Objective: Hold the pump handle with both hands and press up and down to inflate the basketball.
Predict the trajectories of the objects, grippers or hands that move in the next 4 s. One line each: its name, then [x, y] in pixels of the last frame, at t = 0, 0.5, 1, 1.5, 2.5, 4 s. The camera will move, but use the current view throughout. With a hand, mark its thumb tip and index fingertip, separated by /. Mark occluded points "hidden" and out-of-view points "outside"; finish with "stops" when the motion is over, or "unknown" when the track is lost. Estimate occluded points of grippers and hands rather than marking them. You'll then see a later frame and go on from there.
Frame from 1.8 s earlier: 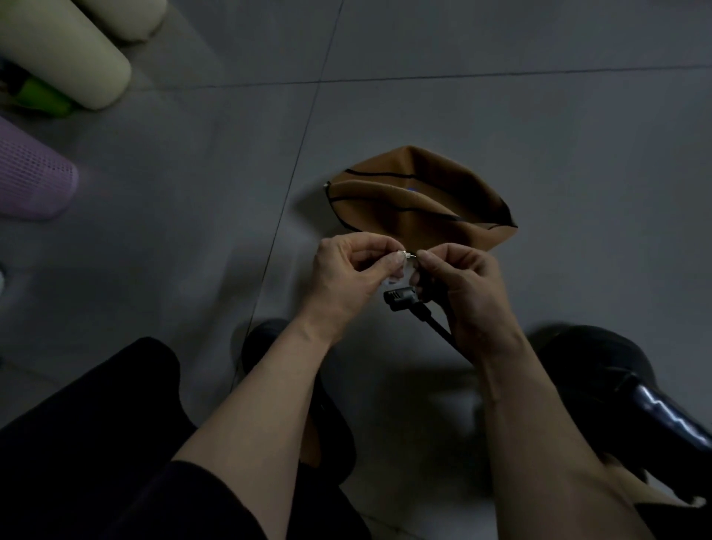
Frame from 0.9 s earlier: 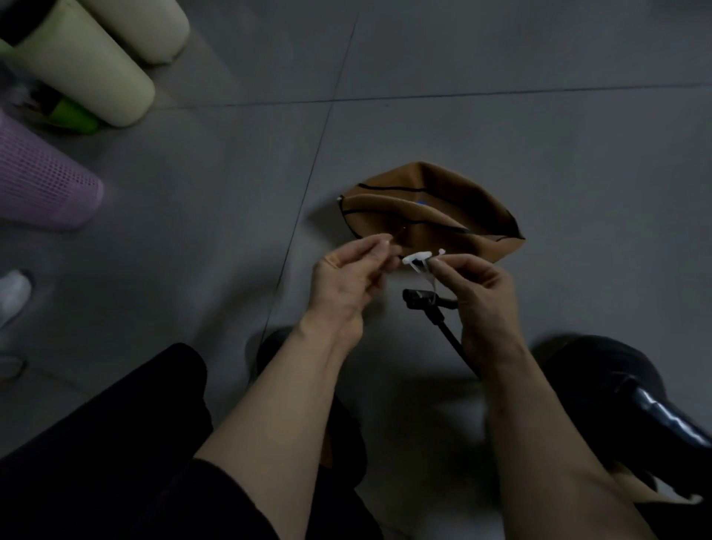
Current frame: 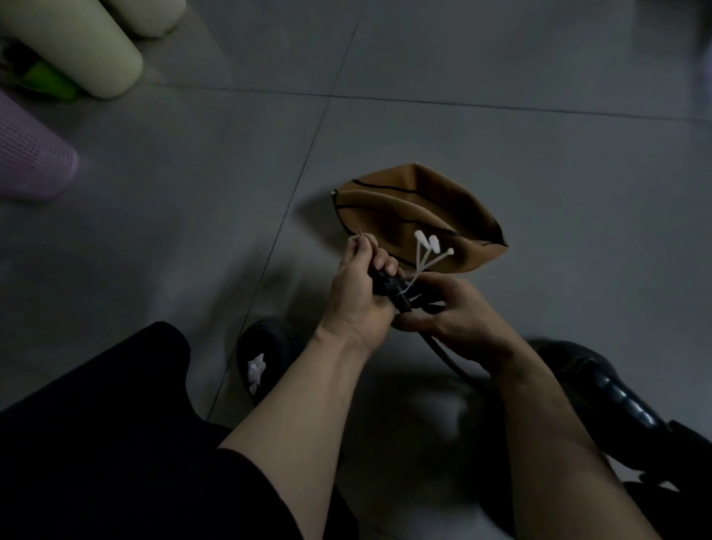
black pump hose nozzle with white adapters: [389, 286] [411, 272] [426, 266] [430, 262] [424, 278] [422, 262]
metal inflation needle: [362, 232] [379, 229] [404, 228] [403, 236] [400, 249] [392, 220]
left hand: [367, 238]/[376, 246] [384, 237]/[399, 241] [412, 242]/[422, 240] [412, 249]/[422, 239] [418, 256]/[423, 250] [399, 222]/[412, 238]
right hand: [389, 318]/[389, 283] [401, 295]/[398, 292] [425, 279]/[409, 285] [428, 284]/[421, 265] [405, 269]/[416, 255] [416, 273]/[408, 275]

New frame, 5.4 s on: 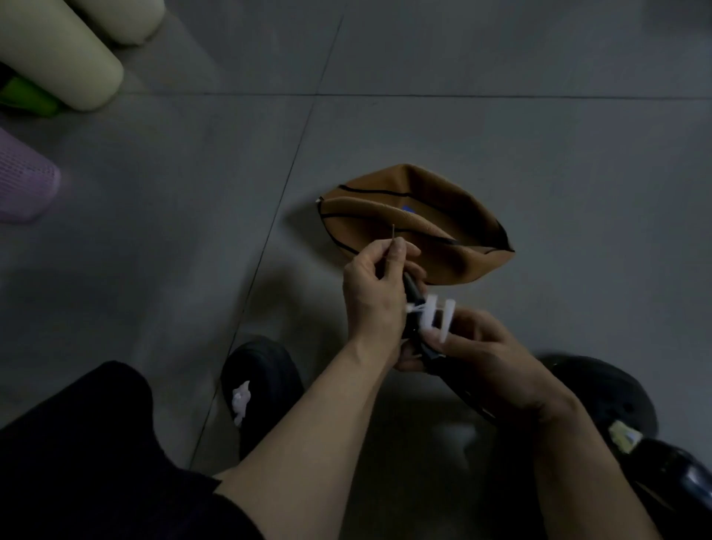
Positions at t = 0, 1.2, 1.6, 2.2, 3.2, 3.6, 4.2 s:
black pump hose nozzle with white adapters: [414, 301] [474, 284] [486, 283] [481, 282] [473, 282] [471, 286] [452, 272]
metal inflation needle: [394, 234] [434, 266] [436, 268] [435, 264] [423, 259] [426, 263] [408, 265]
left hand: [399, 240]/[418, 250] [452, 268]/[467, 269] [460, 275]/[458, 268] [455, 266]/[462, 263] [441, 258]/[453, 261] [448, 260]/[456, 264] [431, 255]/[436, 259]
right hand: [415, 333]/[393, 322] [465, 291]/[459, 304] [472, 289]/[472, 305] [468, 287]/[471, 304] [461, 287]/[461, 303] [465, 296]/[462, 309] [469, 264]/[435, 291]

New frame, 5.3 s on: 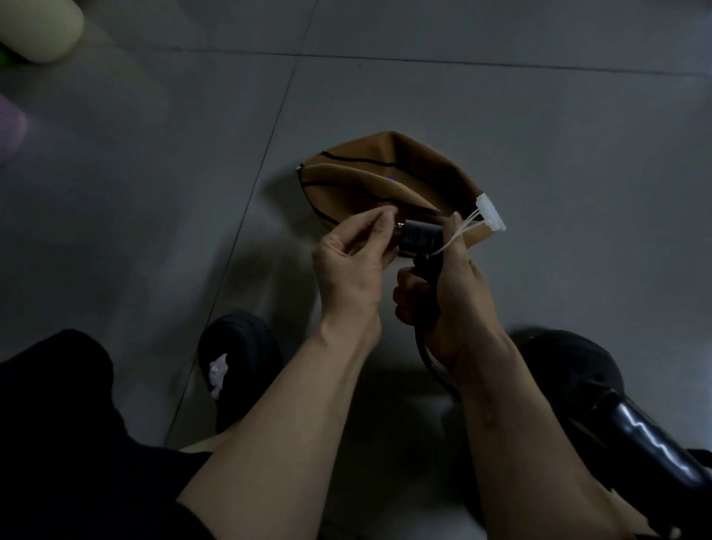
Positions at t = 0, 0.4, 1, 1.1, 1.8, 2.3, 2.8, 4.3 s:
black pump hose nozzle with white adapters: [423, 239] [427, 236] [421, 240] [423, 242] [388, 258] [376, 265] [373, 269] [441, 248]
metal inflation needle: [393, 230] [400, 225] [395, 231] [397, 235] [352, 242] hidden hidden [417, 234]
left hand: [386, 220]/[393, 215] [395, 217]/[397, 225] [391, 231]/[395, 232] [394, 229]/[396, 231] [367, 225]/[364, 238] [336, 230]/[343, 240] [316, 228]/[339, 238] [413, 232]/[415, 232]
right hand: [451, 214]/[400, 242] [450, 204]/[416, 245] [446, 214]/[410, 241] [446, 218]/[415, 250] [397, 248]/[375, 261] [371, 275]/[368, 248] [377, 291]/[366, 258] [454, 240]/[427, 243]

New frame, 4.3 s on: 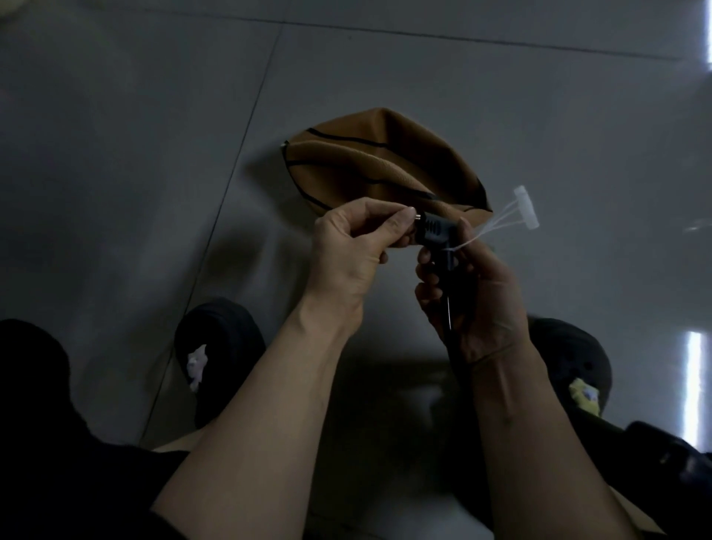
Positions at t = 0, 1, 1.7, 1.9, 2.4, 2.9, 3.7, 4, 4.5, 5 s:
black pump hose nozzle with white adapters: [438, 233] [442, 244] [438, 236] [414, 234] [390, 229] [385, 230] [379, 245] [404, 242] [411, 250] [411, 244]
metal inflation needle: [414, 217] [418, 229] [400, 215] [379, 220] [358, 218] [358, 207] [347, 246] hidden hidden hidden
left hand: [409, 215]/[411, 215] [415, 212]/[415, 231] [431, 214]/[450, 220] [418, 227]/[435, 220] [397, 222]/[408, 213] [393, 224]/[401, 218] [394, 200]/[393, 225] [412, 221]/[419, 244] [415, 233]/[417, 256] [415, 216]/[418, 240]
right hand: [454, 224]/[423, 227] [461, 238]/[429, 237] [452, 225]/[425, 223] [447, 229]/[442, 233] [388, 264]/[426, 233] [383, 266]/[396, 264] [395, 275]/[408, 233] [460, 202]/[417, 247] [463, 207]/[427, 280] [461, 226]/[422, 269]

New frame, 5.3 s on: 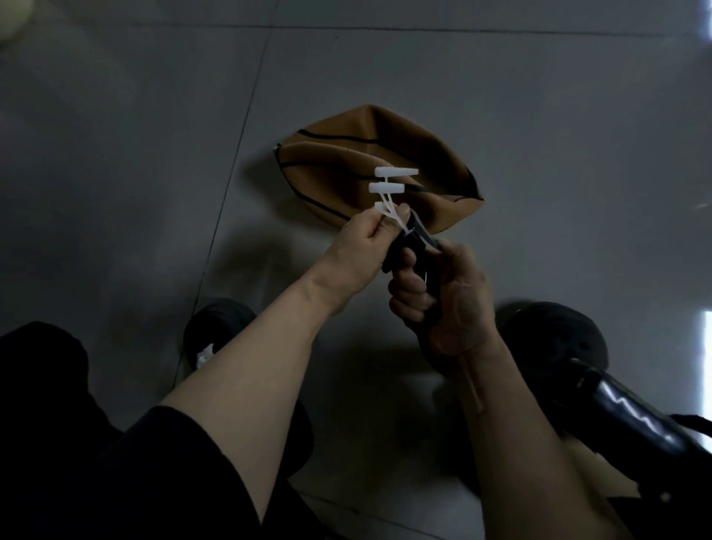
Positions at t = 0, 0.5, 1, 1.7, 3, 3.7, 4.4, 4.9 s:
deflated brown basketball: [378, 165] [378, 165] [378, 165] [370, 193] [382, 222] [414, 220] [425, 226] [415, 232]
black pump hose nozzle with white adapters: [405, 236] [407, 222] [427, 224] [500, 252] [481, 218] [500, 243] [508, 263] [466, 265]
metal inflation needle: hidden hidden [399, 219] [496, 222] [453, 198] hidden hidden hidden
left hand: [406, 206]/[409, 235] [402, 180]/[408, 223] [392, 205]/[390, 236] [361, 241]/[368, 234] [348, 160]/[343, 193] [415, 268]/[421, 247] [368, 197]/[374, 185] [413, 282]/[398, 223]
right hand: [431, 236]/[405, 260] [429, 214]/[399, 209] [439, 219]/[416, 217] [503, 245]/[504, 235] [453, 213]/[465, 201] [458, 237]/[477, 230] [470, 254]/[481, 253] [449, 242]/[460, 220]

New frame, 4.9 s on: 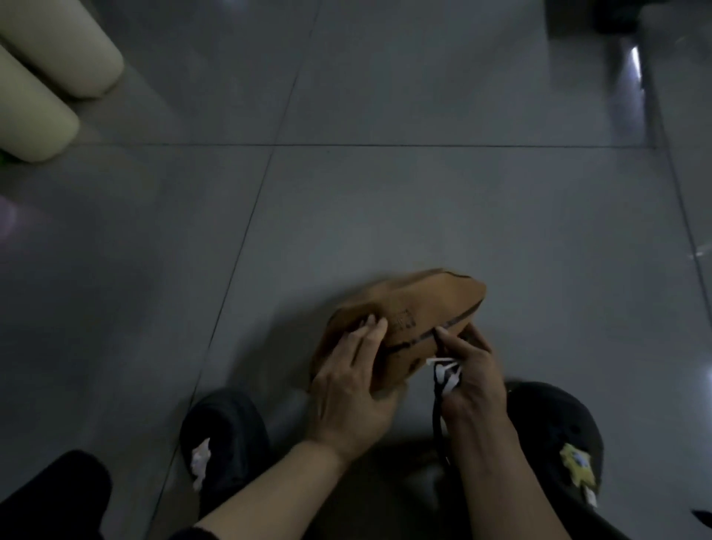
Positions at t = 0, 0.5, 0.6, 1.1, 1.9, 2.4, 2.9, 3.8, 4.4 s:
deflated brown basketball: [400, 326] [411, 333] [406, 334] [391, 332] [412, 347] [415, 348] [417, 342] [407, 340] [398, 335]
black pump hose nozzle with white adapters: [451, 354] [453, 355] [453, 351] [443, 350] [496, 352] [482, 378] [462, 377] [462, 361] [429, 355]
metal inflation needle: hidden hidden hidden [424, 338] [458, 332] [446, 357] hidden hidden hidden
left hand: [402, 373]/[384, 320] [395, 324]/[383, 307] [407, 335]/[391, 309] [365, 293]/[361, 295] [414, 324]/[386, 321] [419, 323]/[387, 319] [420, 332]/[389, 329] [413, 366]/[436, 307] [402, 363]/[420, 300]
right hand: [432, 334]/[442, 310] [437, 339]/[440, 312] [437, 330]/[445, 312] [404, 362]/[412, 331] [468, 340]/[468, 337] [457, 360]/[457, 366] [450, 356]/[465, 369] [444, 345]/[447, 351] [431, 339]/[430, 346]

